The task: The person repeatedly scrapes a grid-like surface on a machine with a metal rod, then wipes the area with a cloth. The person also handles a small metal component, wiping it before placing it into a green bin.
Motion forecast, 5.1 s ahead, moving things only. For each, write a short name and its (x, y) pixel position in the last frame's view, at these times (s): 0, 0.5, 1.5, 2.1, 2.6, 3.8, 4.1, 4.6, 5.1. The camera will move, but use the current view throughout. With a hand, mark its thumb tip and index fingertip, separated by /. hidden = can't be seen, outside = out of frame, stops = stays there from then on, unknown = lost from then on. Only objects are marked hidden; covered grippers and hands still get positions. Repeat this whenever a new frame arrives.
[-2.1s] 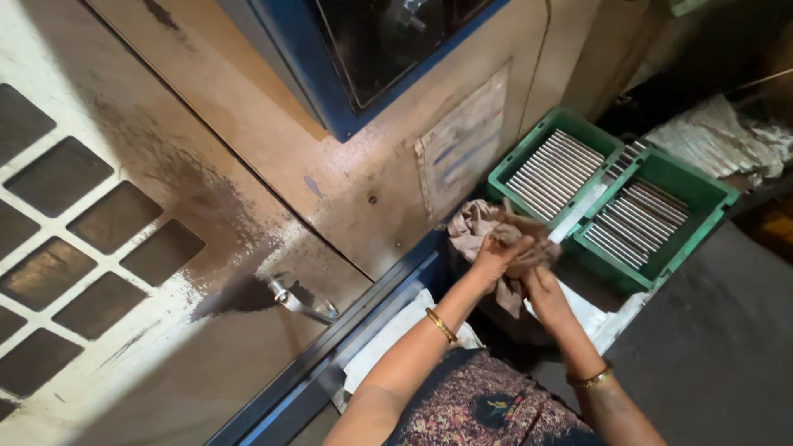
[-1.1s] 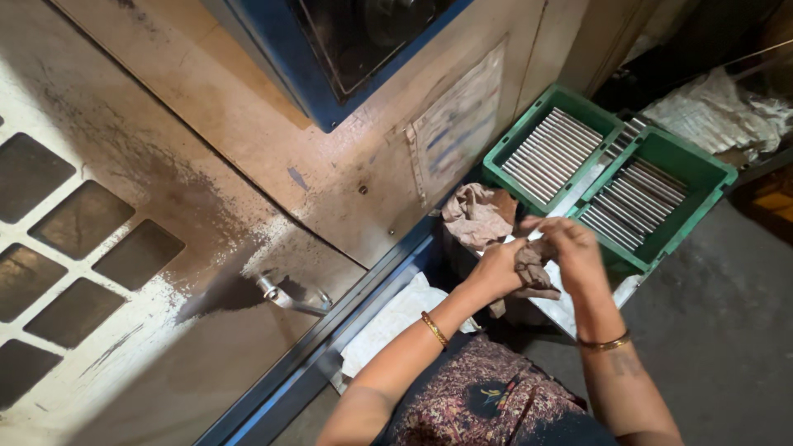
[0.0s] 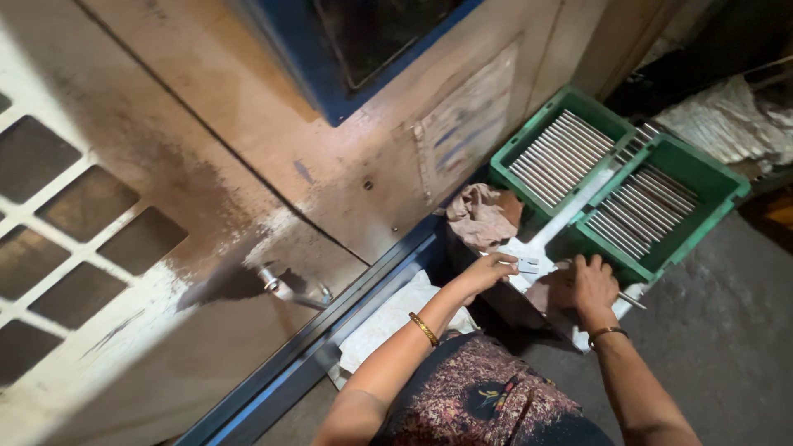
dull steel rod: (616, 292) (537, 293) (277, 295) (237, 333) (223, 356) (138, 244) (142, 241) stops
left hand: (515, 271)/(517, 264) (489, 264)/(491, 254) (257, 344)/(262, 330) (244, 347)/(256, 336) (251, 369)/(254, 362) (92, 292)/(7, 266) stops
right hand: (572, 275)/(576, 258) (564, 256)/(573, 231) (282, 271)/(262, 232) (219, 335)/(186, 330) (192, 352)/(154, 343) (93, 249)/(100, 213) (99, 244)/(111, 218) (108, 244)/(113, 219) (108, 243)/(114, 218)

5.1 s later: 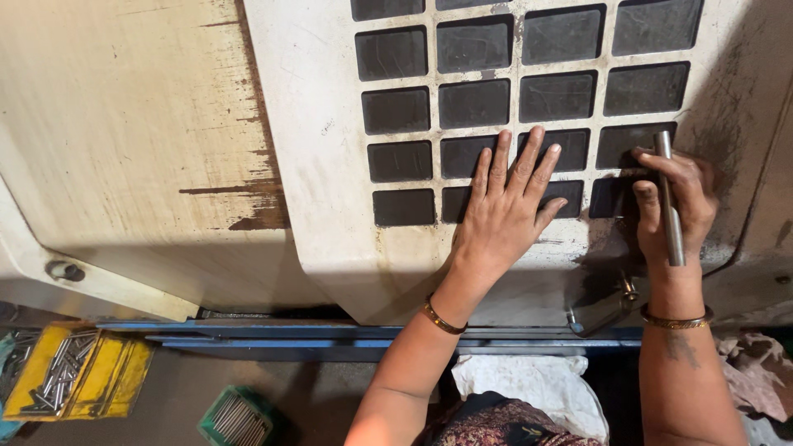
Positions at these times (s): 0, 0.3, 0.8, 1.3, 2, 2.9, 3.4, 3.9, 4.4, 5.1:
dull steel rod: (669, 198) (669, 198) (674, 196) (674, 196) (675, 199) (650, 207) (644, 197) (644, 204) (648, 215) (649, 212)
left hand: (564, 202)/(555, 143) (563, 202)/(555, 144) (566, 202)/(557, 144) (566, 198)/(563, 143) (565, 197)/(564, 146) (556, 211)/(556, 157) stops
right hand: (636, 180)/(644, 164) (635, 175)/(644, 162) (640, 176)/(650, 158) (639, 174)/(651, 158) (638, 180)/(650, 163) (624, 181)/(636, 169) (623, 182)/(628, 173) (630, 184)/(631, 177) stops

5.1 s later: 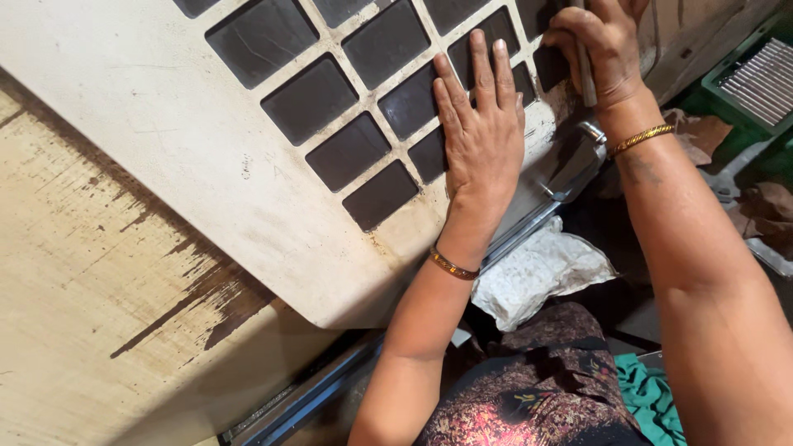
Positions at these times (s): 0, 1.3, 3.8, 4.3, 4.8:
dull steel rod: (582, 47) (581, 41) hidden hidden (590, 67)

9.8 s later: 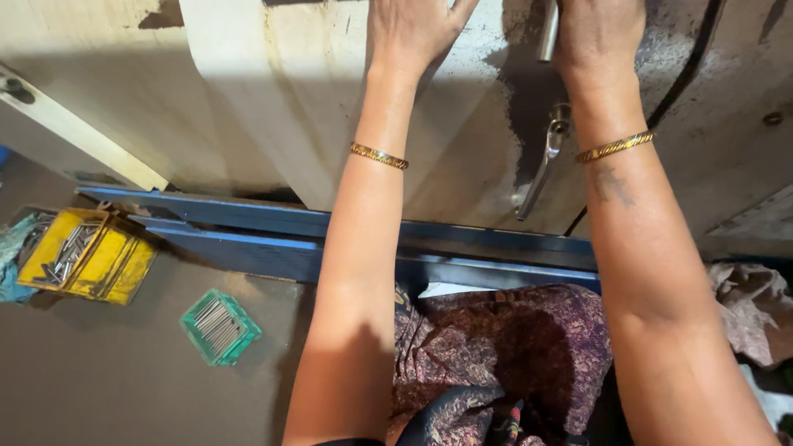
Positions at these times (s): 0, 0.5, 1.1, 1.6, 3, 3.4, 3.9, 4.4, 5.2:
dull steel rod: hidden outside (579, 1) outside outside outside outside outside outside

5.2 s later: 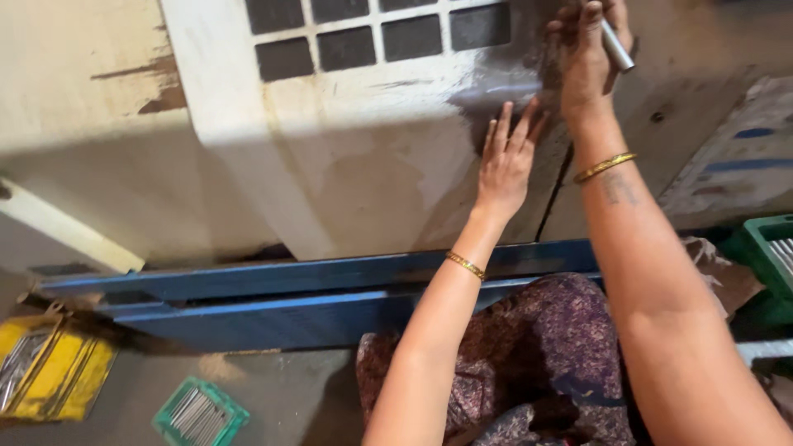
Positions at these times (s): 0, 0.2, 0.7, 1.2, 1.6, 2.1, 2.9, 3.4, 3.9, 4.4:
dull steel rod: (611, 40) (595, 49) (590, 42) (595, 76) (545, 85) (441, 117) (417, 112) (409, 97) (399, 98) (389, 93)
sliding machine door with grid window: (377, 20) (377, 20) (358, 55) (279, 50) (223, 51) (173, 73) (164, 89) stops
shiny machined steel rod: hidden hidden hidden hidden hidden (379, 88) (398, 101) (392, 119) (418, 105) hidden
left hand: (521, 150)/(548, 109) (521, 158)/(548, 115) (503, 152)/(522, 128) (418, 170)/(440, 131) (366, 173)/(383, 138) (318, 191)/(328, 161) (308, 210)/(318, 185) (311, 210)/(321, 185) (317, 205)/(327, 180) (316, 197)/(327, 171)
right hand: (597, 3)/outside (577, 26)/(569, 18) (598, 55)/(580, 43) (573, 68)/(568, 57) (558, 70)/(518, 78) (432, 79)/(414, 87) (439, 87)/(421, 88) (427, 72)/(408, 93) (402, 85)/(411, 90) (363, 102)/(399, 75)

